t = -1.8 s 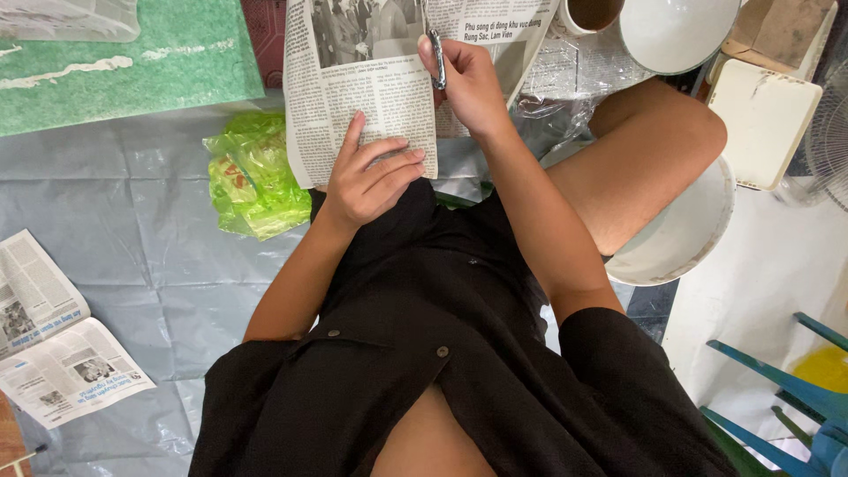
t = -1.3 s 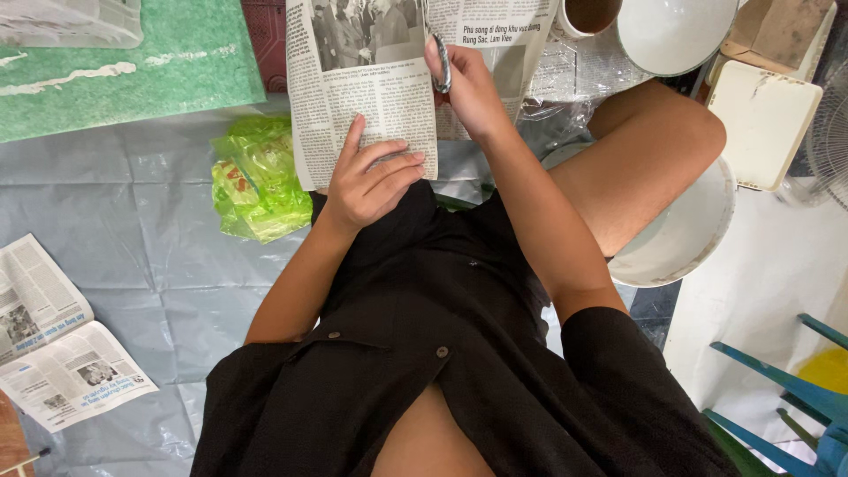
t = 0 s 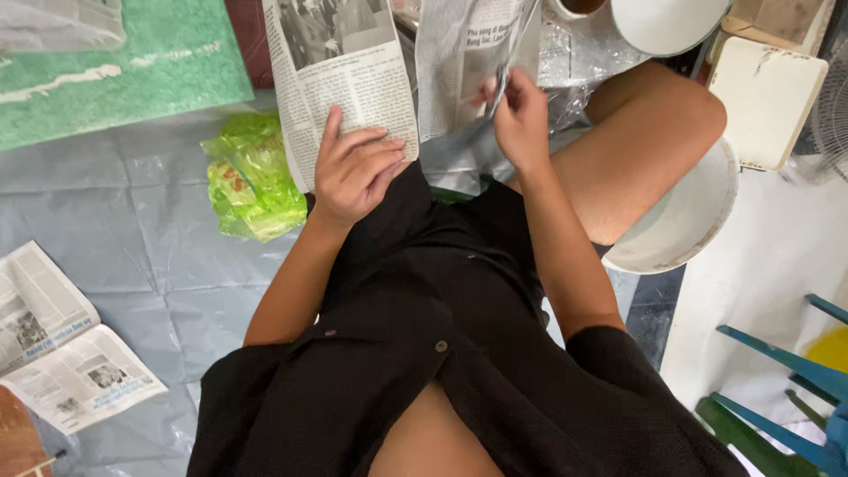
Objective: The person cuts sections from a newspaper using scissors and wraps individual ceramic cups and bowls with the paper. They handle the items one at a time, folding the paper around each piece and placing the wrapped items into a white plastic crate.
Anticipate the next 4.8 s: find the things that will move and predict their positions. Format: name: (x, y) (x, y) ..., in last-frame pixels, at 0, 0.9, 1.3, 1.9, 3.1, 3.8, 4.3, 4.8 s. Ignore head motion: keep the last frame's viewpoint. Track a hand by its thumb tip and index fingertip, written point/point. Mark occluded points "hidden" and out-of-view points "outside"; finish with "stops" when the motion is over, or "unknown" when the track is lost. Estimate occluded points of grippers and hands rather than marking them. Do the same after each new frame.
metal scissors: (500, 85) (468, 181) hidden hidden hidden hidden (438, 113) (438, 113)
newspaper piece with blue headline and group photo: (342, 73) (327, 78) (323, 78) (327, 83) (306, 99) (362, 101) (344, 234) (401, 151)
newspaper piece with red SAI masthead and yellow panel: (470, 60) (470, 60) (470, 60) (443, 97) (391, 125) hidden hidden (267, 103)
left hand: (400, 157)/(397, 157) (370, 141)/(369, 143) (370, 144)/(367, 147) (376, 144)/(374, 146) (384, 183)/(382, 184) (399, 215)/(401, 216) (375, 233)/(377, 229) (323, 178)/(323, 178)
right hand: (489, 81)/(487, 90) (479, 195)/(490, 193) (458, 168)/(454, 162) (468, 139)/(477, 125) (403, 136)/(406, 116) (454, 91)/(398, 92) (414, 302)/(368, 168) (419, 176)/(411, 174)

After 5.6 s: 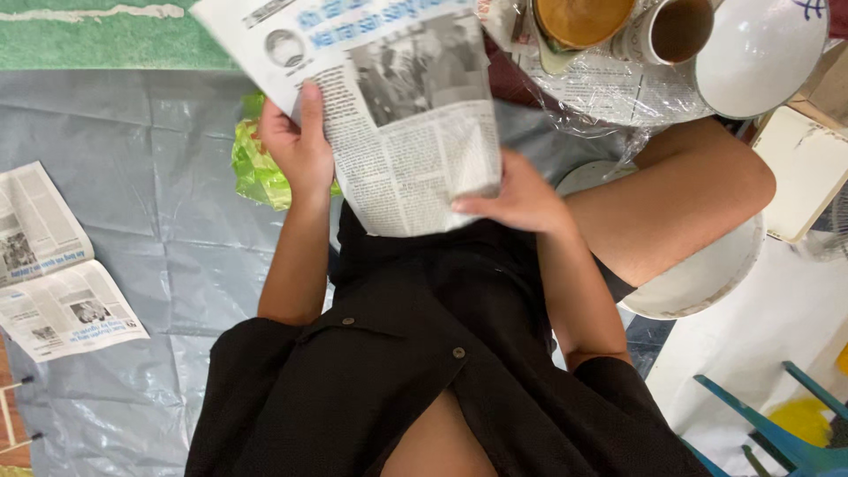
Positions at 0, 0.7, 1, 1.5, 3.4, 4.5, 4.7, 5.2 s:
newspaper piece with blue headline and group photo: (391, 99) (389, 130) (370, 107) (421, 99) (466, 134) (427, 204) (395, 180) (329, 117)
blue and white floral ceramic cup: hidden hidden hidden hidden hidden (833, 223) (744, 199) (497, 171)
left hand: (314, 91)/(316, 83) (311, 90)/(312, 71) (298, 56)/(298, 54) (328, 53)/(320, 50) (367, 86)/(362, 77) (402, 105)/(419, 88) (380, 111)/(391, 96) (346, 110)/(339, 98)
right hand: (458, 200)/(458, 163) (509, 115)/(512, 103) (479, 145)/(482, 113) (523, 86)/(527, 75) (725, 27)/(738, 39) (821, 289)/(818, 287) (749, 279)/(769, 211) (493, 213)/(505, 229)

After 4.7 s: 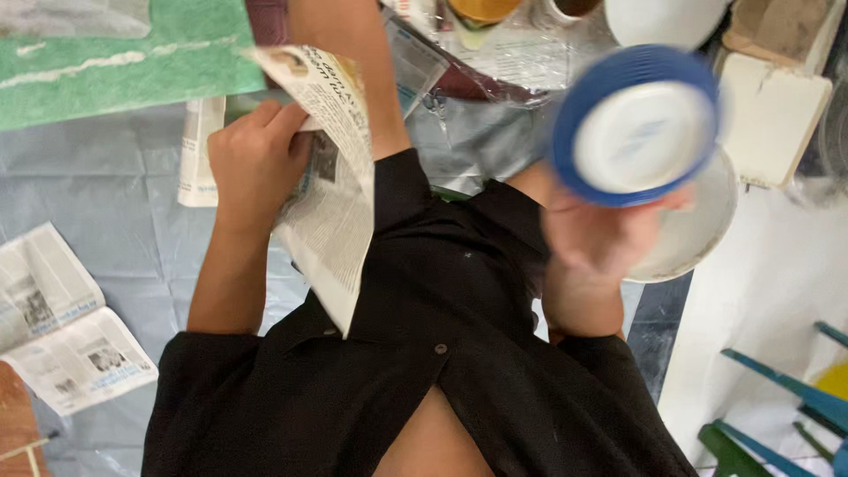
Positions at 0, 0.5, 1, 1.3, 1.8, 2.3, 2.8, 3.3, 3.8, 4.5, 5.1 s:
newspaper piece with blue headline and group photo: (331, 179) (266, 135) (336, 103) (359, 125) (333, 113) (336, 142) (321, 137) (347, 123) (337, 128) (367, 132) (335, 175)
blue and white floral ceramic cup: (636, 126) (415, 151) (440, 151) (486, 115) (410, 124) (371, 123) (364, 130) (339, 126) (327, 132) (326, 150) (320, 160)
left hand: (303, 118)/(306, 102) (281, 126)/(271, 116) (343, 123)/(321, 98) (370, 155)/(342, 117) (387, 170)/(416, 154) (304, 161)/(283, 141) (257, 143)/(258, 134) (309, 168)/(314, 146) (309, 150)/(288, 133) (301, 138)/(289, 138) (328, 161)/(307, 131)
right hand: (657, 200)/(663, 133) (423, 192)/(435, 203) (441, 190)/(457, 196) (480, 159)/(506, 171) (415, 175)/(423, 179) (392, 160)/(372, 151) (385, 164)/(357, 156) (357, 167)/(337, 158) (345, 170)/(336, 161) (398, 81)/(394, 69) (344, 174)/(320, 159)

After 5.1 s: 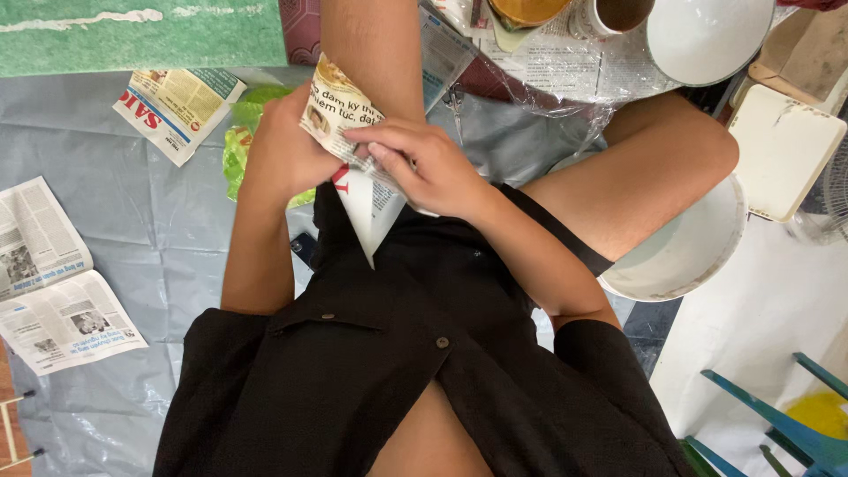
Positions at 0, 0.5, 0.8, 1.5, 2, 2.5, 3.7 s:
newspaper piece with blue headline and group photo: (360, 152) (350, 153) (356, 168) (363, 164) (364, 159) (364, 153) (368, 134)
blue and white floral ceramic cup: (347, 135) (349, 136) (350, 137) (359, 138) (361, 138) (364, 140) (362, 129)
left hand: (353, 138)/(336, 104) (355, 129)/(326, 45) (354, 118)/(345, 83) (344, 125)/(367, 94) (344, 117)/(364, 92) (351, 119)/(367, 91) (385, 169)/(377, 136)
right hand: (372, 152)/(350, 133) (360, 219)/(344, 168) (401, 227)/(341, 173) (367, 172)/(364, 159) (387, 225)/(349, 205) (367, 198)/(362, 184) (425, 160)/(430, 143)

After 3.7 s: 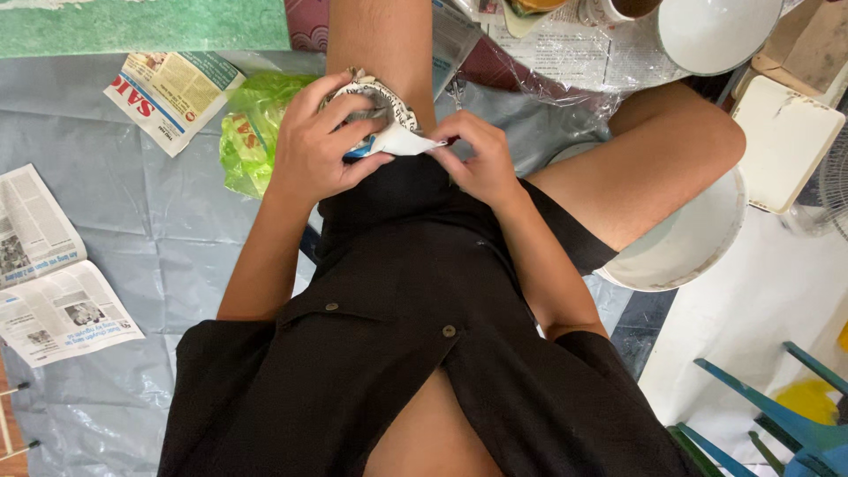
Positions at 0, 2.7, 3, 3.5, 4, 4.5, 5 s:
newspaper piece with red SAI masthead and yellow panel: (172, 97) (172, 97) (172, 97) (172, 97) (174, 135) (179, 135) (183, 138)
left hand: (388, 158)/(381, 124) outside (374, 19)/outside (259, 136)/(243, 124) (262, 85)/(257, 84) (270, 89)/(263, 87) (273, 90)/(267, 86)
right hand: (427, 151)/(434, 133) outside outside (288, 197)/(262, 165) (280, 199)/(261, 176) stops

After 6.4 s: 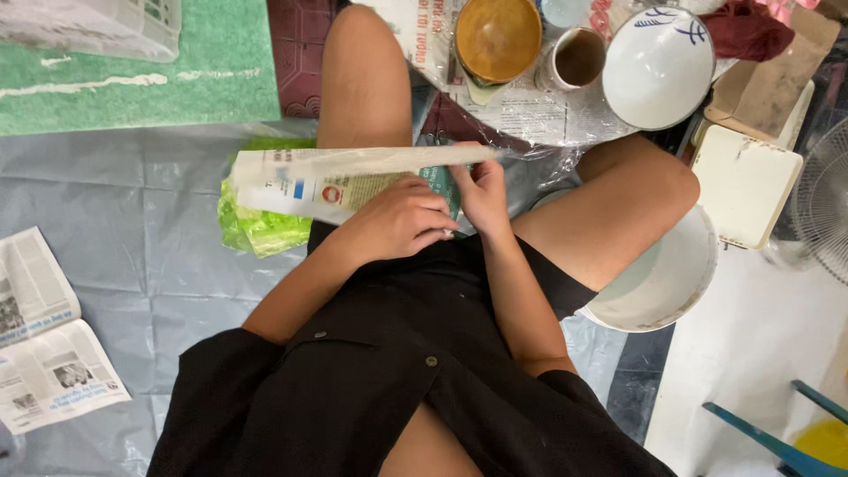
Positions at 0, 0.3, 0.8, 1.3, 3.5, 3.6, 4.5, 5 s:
newspaper piece with red SAI masthead and yellow panel: (347, 183) (370, 147) (347, 152) (316, 140) (382, 187) (385, 186) (332, 201) (279, 182)
blue and white floral ceramic cup: hidden hidden hidden hidden hidden hidden (582, 248) (467, 296)
left hand: (443, 242)/(451, 228) (346, 135)/(333, 92) (271, 109)/(271, 111) (239, 108)/(233, 101) (367, 154)/(363, 144) (368, 150)/(363, 139) (406, 173)/(402, 155) (375, 187)/(368, 163)
right hand: (452, 161)/(450, 152) (455, 145)/(453, 141) (417, 145)/(464, 139) (327, 158)/(336, 93) unknown

